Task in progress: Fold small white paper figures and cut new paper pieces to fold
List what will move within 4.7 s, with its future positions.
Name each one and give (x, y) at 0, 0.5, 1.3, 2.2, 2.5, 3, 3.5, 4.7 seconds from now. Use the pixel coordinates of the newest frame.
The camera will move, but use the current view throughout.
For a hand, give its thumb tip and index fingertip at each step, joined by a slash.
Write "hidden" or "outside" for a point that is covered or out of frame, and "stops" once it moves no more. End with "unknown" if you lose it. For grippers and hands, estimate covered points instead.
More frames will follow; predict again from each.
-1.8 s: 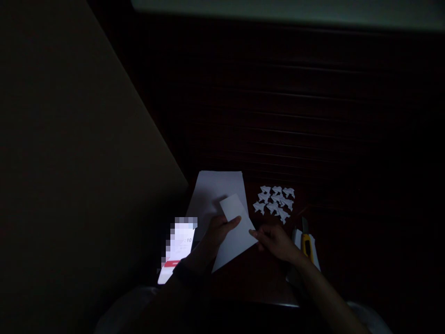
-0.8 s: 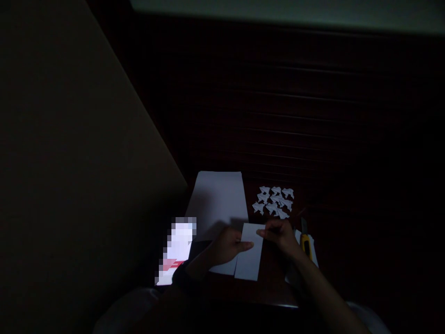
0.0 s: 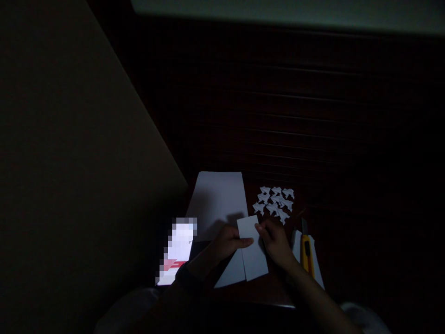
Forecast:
folded white paper sheet: (248, 257) (249, 265) (247, 253) (252, 250) (256, 263) (255, 255) (257, 261) (265, 255)
left hand: (253, 241)/(253, 245) (254, 250)/(256, 250) (249, 233)/(250, 237) (237, 219)/(236, 214) (249, 245)/(248, 245) (247, 239)/(245, 241) (249, 241)/(250, 244) (248, 242)/(249, 243)
right hand: (260, 226)/(260, 234) (259, 228)/(265, 238) (258, 229)/(261, 236) (265, 234)/(269, 240) (264, 247)/(269, 249) (276, 228)/(273, 229) (261, 241)/(257, 244) (269, 230)/(275, 238)

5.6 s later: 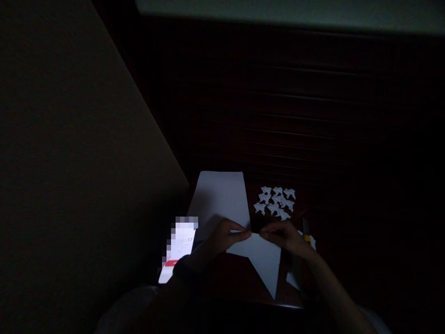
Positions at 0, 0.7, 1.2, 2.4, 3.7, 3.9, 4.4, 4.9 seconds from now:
folded white paper sheet: (260, 253) (253, 250) (259, 254) (264, 250) (243, 247) (243, 258) (237, 258) (238, 257)
yellow utility knife: (307, 240) (307, 240) (307, 240) (307, 240) (310, 247) (312, 253) (288, 240) (301, 244)
left hand: (249, 235)/(249, 236) (242, 228)/(240, 228) (247, 235)/(249, 235) (248, 233)/(249, 236) (228, 263)/(235, 244) (228, 283)/(232, 253) (225, 277)/(229, 261) (230, 278)/(233, 260)
right hand: (265, 236)/(262, 236) (283, 243)/(282, 249) (264, 237)/(264, 240) (268, 229)/(269, 233) (308, 260)/(315, 253) (306, 262)/(315, 249) (293, 255)/(298, 245) (304, 252)/(310, 250)

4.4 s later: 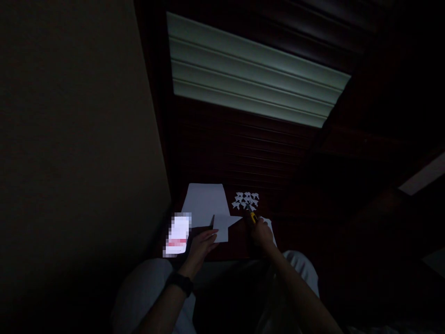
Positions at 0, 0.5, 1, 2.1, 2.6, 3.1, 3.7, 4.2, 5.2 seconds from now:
folded white paper sheet: (222, 225) (223, 226) (224, 225) (224, 224) (225, 223) (227, 226) (229, 226) (234, 231) (233, 232)
yellow utility knife: (253, 218) (261, 220) (260, 222) (244, 231) (238, 239) (243, 248) (245, 248) (249, 256) (247, 261)
left hand: (216, 235)/(217, 231) (219, 236)/(219, 231) (219, 236)/(219, 232) (223, 239)/(221, 230) (223, 238)/(224, 231) (232, 243)/(232, 236) (235, 239)/(231, 232) (245, 235)/(248, 225) unknown
right hand: (257, 228)/(260, 222) (263, 225)/(267, 225) (261, 232)/(269, 227) (244, 239)/(252, 235) (239, 247)/(246, 242) (245, 258)/(250, 249) (250, 258)/(254, 251) (254, 265)/(252, 250) (254, 271)/(252, 254)

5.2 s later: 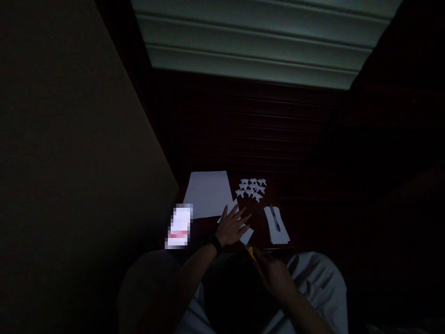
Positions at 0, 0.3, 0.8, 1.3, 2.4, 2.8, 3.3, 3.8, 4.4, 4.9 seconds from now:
folded white paper sheet: (236, 222) (236, 222) (239, 227) (238, 228) (239, 229) (240, 229) (235, 226) (226, 219) (229, 220) (237, 219)
yellow utility knife: (252, 252) (252, 254) (262, 250) (260, 248) (256, 254) (268, 243) (270, 234) (250, 232) (240, 241) (248, 235)
right hand: (258, 264)/(257, 245) (258, 266)/(257, 247) (270, 259)/(265, 245) (268, 257)/(264, 242) (266, 261)/(261, 245) (277, 253)/(272, 239) (274, 242)/(274, 230) (257, 241)/(255, 228) (245, 249)/(244, 235) (254, 242)/(251, 231)

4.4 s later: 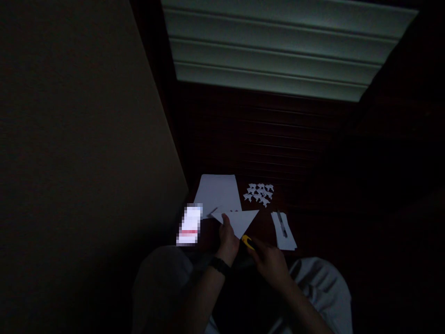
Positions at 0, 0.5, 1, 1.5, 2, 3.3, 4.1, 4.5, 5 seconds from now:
folded white paper sheet: (237, 222) (245, 221) (249, 231) (247, 231) (248, 231) (246, 234) stops
yellow utility knife: (248, 242) (256, 238) (258, 250) (256, 250) (255, 252) (260, 256) (256, 251) stops
left hand: (226, 215)/(233, 212) (235, 235)/(237, 233) (255, 231)/(261, 223) (254, 233)/(260, 223) (253, 232)/(258, 221) (237, 240)/(240, 226) (242, 226)/(247, 219) stops
right hand: (252, 251)/(251, 237) (261, 245)/(258, 234) (266, 258)/(261, 244) (264, 262)/(260, 248) (264, 266)/(260, 251) (268, 261)/(265, 248) (268, 262)/(265, 249) (268, 263)/(265, 251) (264, 265)/(262, 252)

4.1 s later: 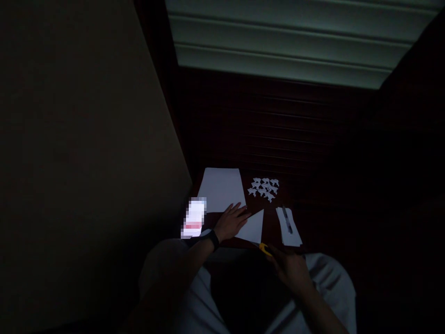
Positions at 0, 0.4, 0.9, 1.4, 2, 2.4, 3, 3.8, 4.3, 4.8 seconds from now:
folded white paper sheet: (248, 228) (249, 228) (249, 228) (249, 228) (249, 228) (249, 227) (249, 231) (230, 208) (228, 206) (240, 215)
yellow utility knife: (264, 249) (263, 248) (261, 249) (257, 246) (254, 250) (280, 230) (281, 217) stops
white paper strip: hidden hidden hidden hidden hidden hidden hidden (232, 232) (264, 213) (297, 215)
right hand: (273, 257)/(270, 244) (273, 258)/(269, 246) (269, 259)/(267, 247) (267, 258)/(264, 244) (264, 264)/(260, 249) (284, 241)/(284, 232) (282, 224)/(284, 225) (241, 225)/(244, 227) (276, 218)/(275, 220) (307, 222)/(307, 223)

